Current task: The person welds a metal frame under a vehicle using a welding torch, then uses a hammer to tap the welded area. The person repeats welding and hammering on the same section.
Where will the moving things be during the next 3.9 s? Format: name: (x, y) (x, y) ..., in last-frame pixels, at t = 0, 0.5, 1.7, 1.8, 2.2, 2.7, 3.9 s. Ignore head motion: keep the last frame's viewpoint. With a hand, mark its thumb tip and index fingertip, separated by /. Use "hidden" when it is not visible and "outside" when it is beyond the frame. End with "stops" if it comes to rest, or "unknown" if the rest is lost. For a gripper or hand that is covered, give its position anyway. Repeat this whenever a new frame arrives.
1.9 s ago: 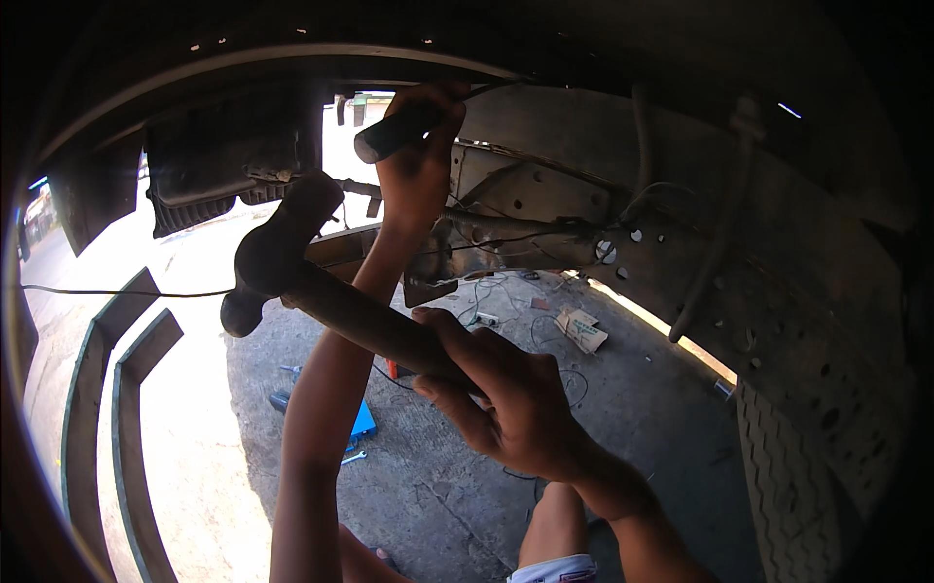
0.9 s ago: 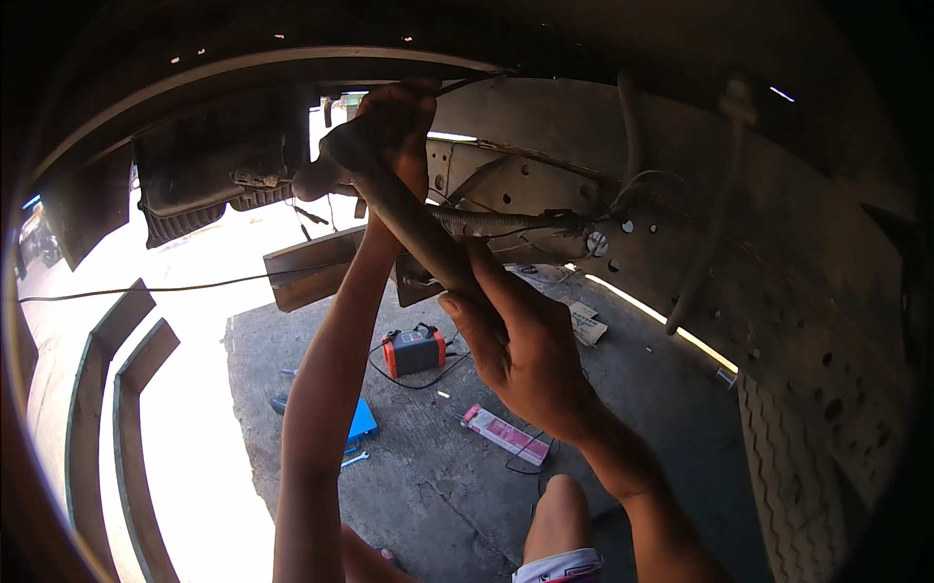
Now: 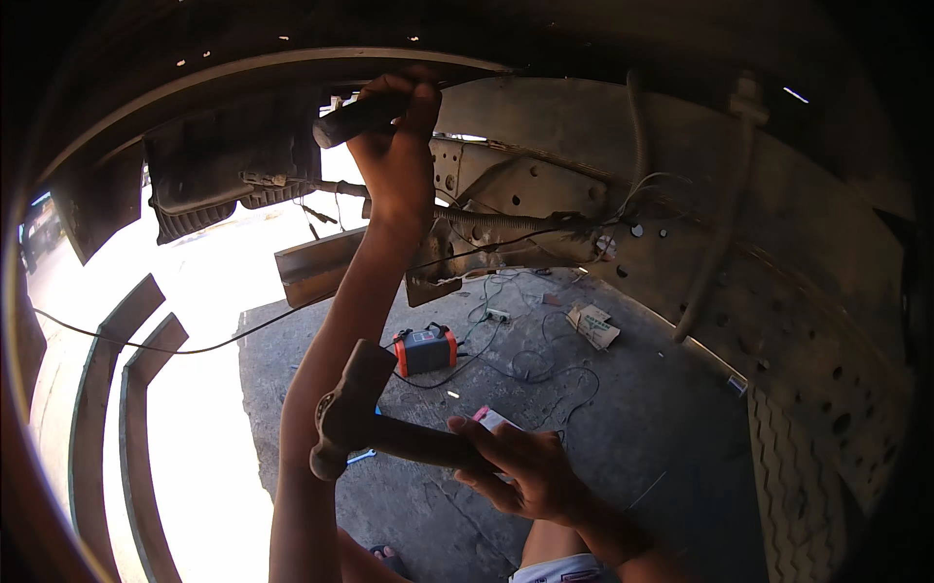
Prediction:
ball-peen hammer: (406, 439) (502, 463) (460, 483) (449, 473) (298, 377) (303, 246) (377, 334)
large black-handled screwdriver: (382, 106) (386, 112) (377, 97) (391, 108) (399, 93) (387, 97) (350, 126)
left hand: (427, 92)/(410, 84) (447, 87)/(430, 78) (441, 87)/(417, 68) (445, 94)/(422, 76) (454, 86)/(433, 74) (447, 88)/(433, 85) (355, 114)/(351, 110)
right hand: (459, 474)/(463, 416) (517, 490)/(519, 468) (481, 509)/(481, 479) (479, 504)/(477, 465) (398, 432)/(414, 361) (378, 369)/(415, 307) (447, 416)/(464, 380)

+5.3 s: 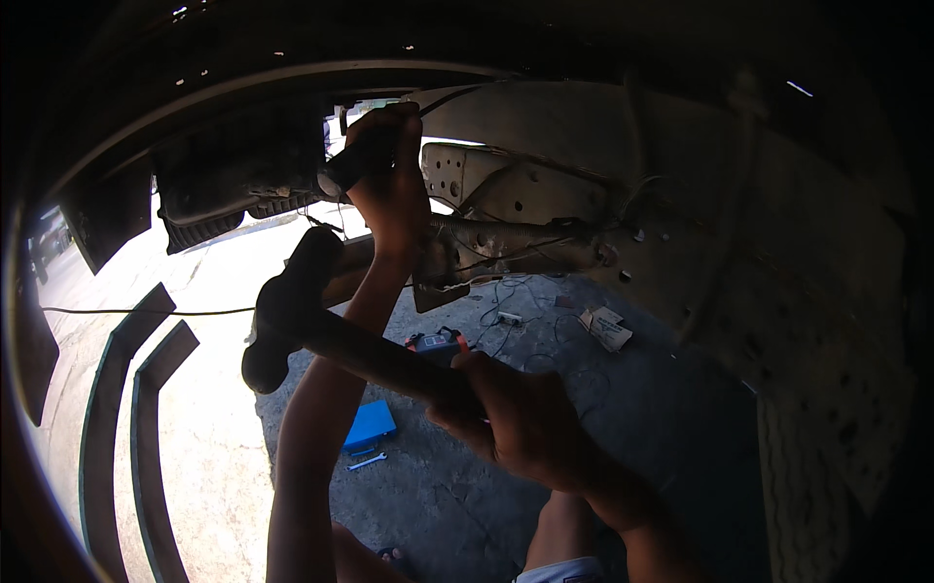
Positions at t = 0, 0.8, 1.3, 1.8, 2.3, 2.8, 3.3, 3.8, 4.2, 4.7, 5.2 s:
ball-peen hammer: (362, 353) (350, 320) (336, 344) (476, 265) (528, 448) hidden hidden hidden (489, 528) stops
large black-handled screwdriver: (388, 138) (395, 137) (400, 138) (395, 137) (402, 367) (413, 465) (421, 511) (425, 537) stops
left hand: (420, 119)/(400, 114) (437, 118)/(418, 112) (441, 118)/(424, 114) (430, 121)/(411, 115) (361, 418)/(344, 410) (515, 535)/(522, 527) (428, 476)/(426, 443) outside outside unknown
right hand: (428, 410)/(455, 367) (424, 389)/(457, 331) (421, 405)/(456, 343) (491, 336)/(511, 316) (504, 457)/(514, 437) (497, 503)/(508, 486) (480, 529)/(490, 526) (475, 512)/(478, 510) (548, 471)/(550, 466) (585, 524)/(587, 527) (598, 513)/(617, 521)

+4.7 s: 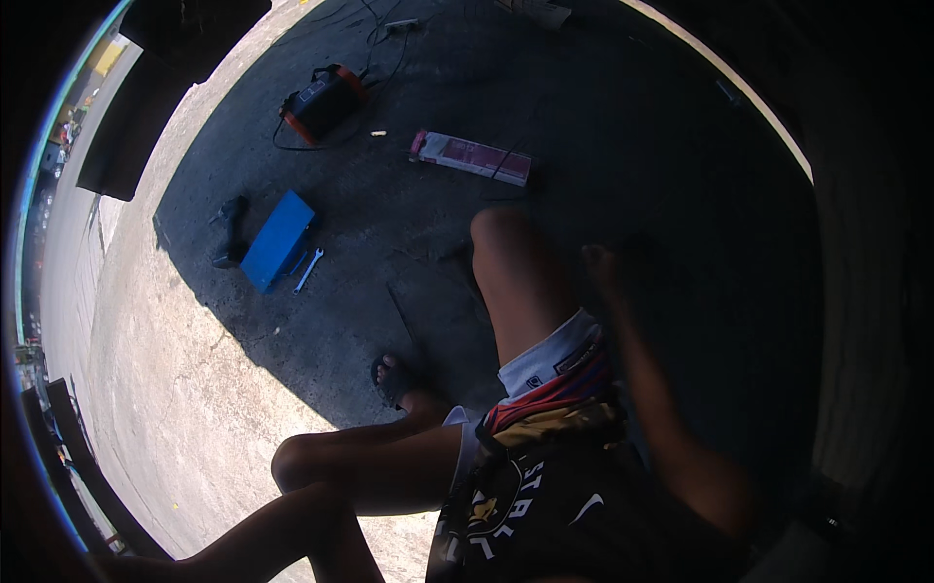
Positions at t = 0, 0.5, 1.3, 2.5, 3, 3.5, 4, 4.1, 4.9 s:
welding electrode holder with rod: hidden (623, 247) (682, 205) hidden hidden hidden hidden hidden hidden
right hand: (579, 247)/(582, 249) (588, 226)/(611, 233) (672, 242)/(655, 231) unknown

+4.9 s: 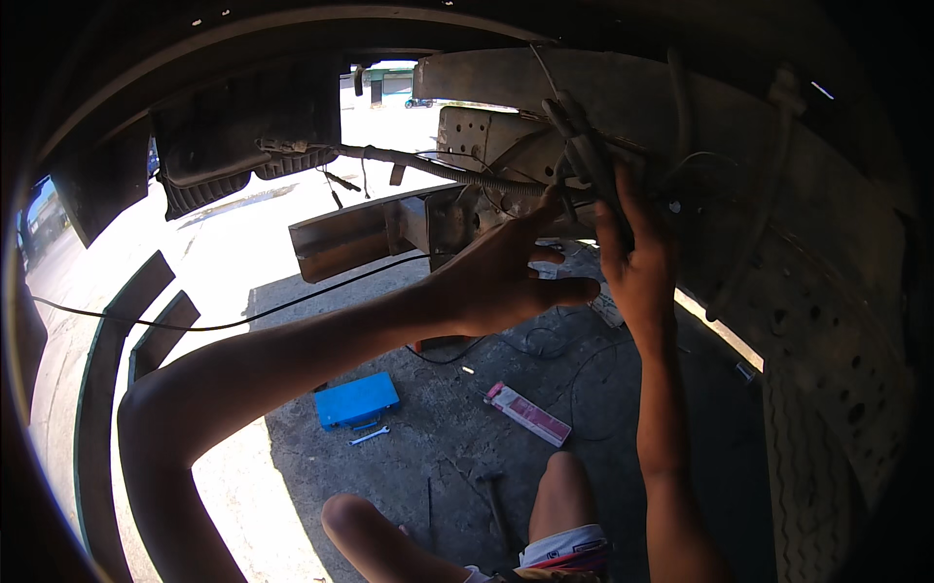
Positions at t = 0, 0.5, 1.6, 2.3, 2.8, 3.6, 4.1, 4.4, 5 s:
welding electrode holder with rod: (590, 156) (610, 150) (579, 164) (583, 158) (580, 162) (587, 155) stops
left hand: (592, 298)/(554, 182) (607, 300)/(564, 177) (592, 291)/(565, 201) (593, 289)/(551, 191) (599, 298)/(560, 195) (604, 300)/(571, 190) (606, 289)/(547, 188) (604, 289)/(567, 186) (609, 290)/(549, 182)
right hand: (599, 208)/(613, 160) (616, 201)/(625, 157) (589, 213)/(602, 158) (594, 208)/(610, 149) (597, 210)/(605, 157) stops

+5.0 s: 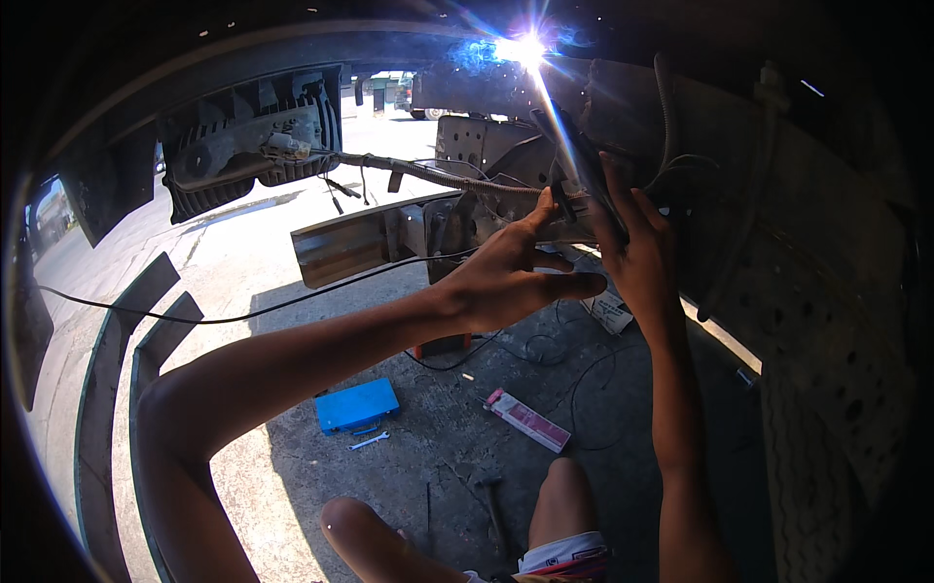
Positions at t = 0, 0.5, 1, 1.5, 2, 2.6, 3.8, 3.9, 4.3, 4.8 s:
left hand: (598, 291)/(542, 188) (592, 301)/(546, 200) (600, 300)/(562, 190) (596, 292)/(570, 194) (590, 292)/(556, 191) (598, 292)/(537, 190) (594, 329)/(536, 206) (600, 314)/(540, 197) (606, 296)/(557, 188) (596, 282)/(556, 183)
right hand: (593, 210)/(606, 152) (592, 215)/(603, 157) (598, 210)/(610, 156) (597, 206)/(604, 154) (589, 205)/(600, 150) (589, 204)/(602, 150) (586, 227)/(592, 171) (593, 219)/(599, 164) (595, 203)/(607, 148) (596, 197)/(601, 145)

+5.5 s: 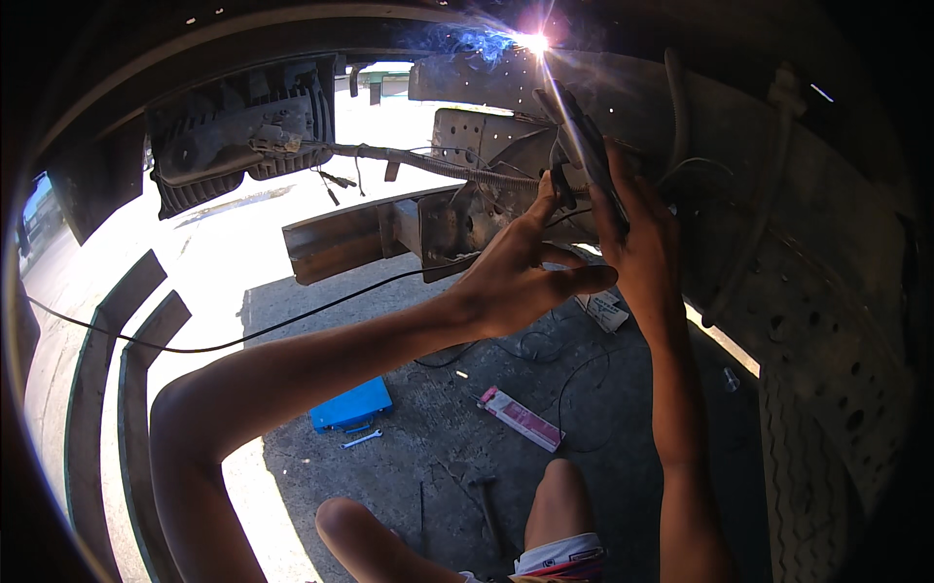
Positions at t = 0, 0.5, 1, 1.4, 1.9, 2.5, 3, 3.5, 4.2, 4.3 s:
welding electrode holder with rod: (581, 143) (581, 144) (582, 145) (584, 142) (575, 136) (571, 137) (560, 154) (583, 138) stops
left hand: (607, 278)/(565, 178) (613, 280)/(548, 176) (620, 295)/(541, 186) (624, 283)/(541, 180) (618, 275)/(541, 172) (616, 267)/(536, 177) (613, 304)/(536, 189) (626, 282)/(541, 178) (620, 278)/(540, 174) (618, 275)/(540, 173)

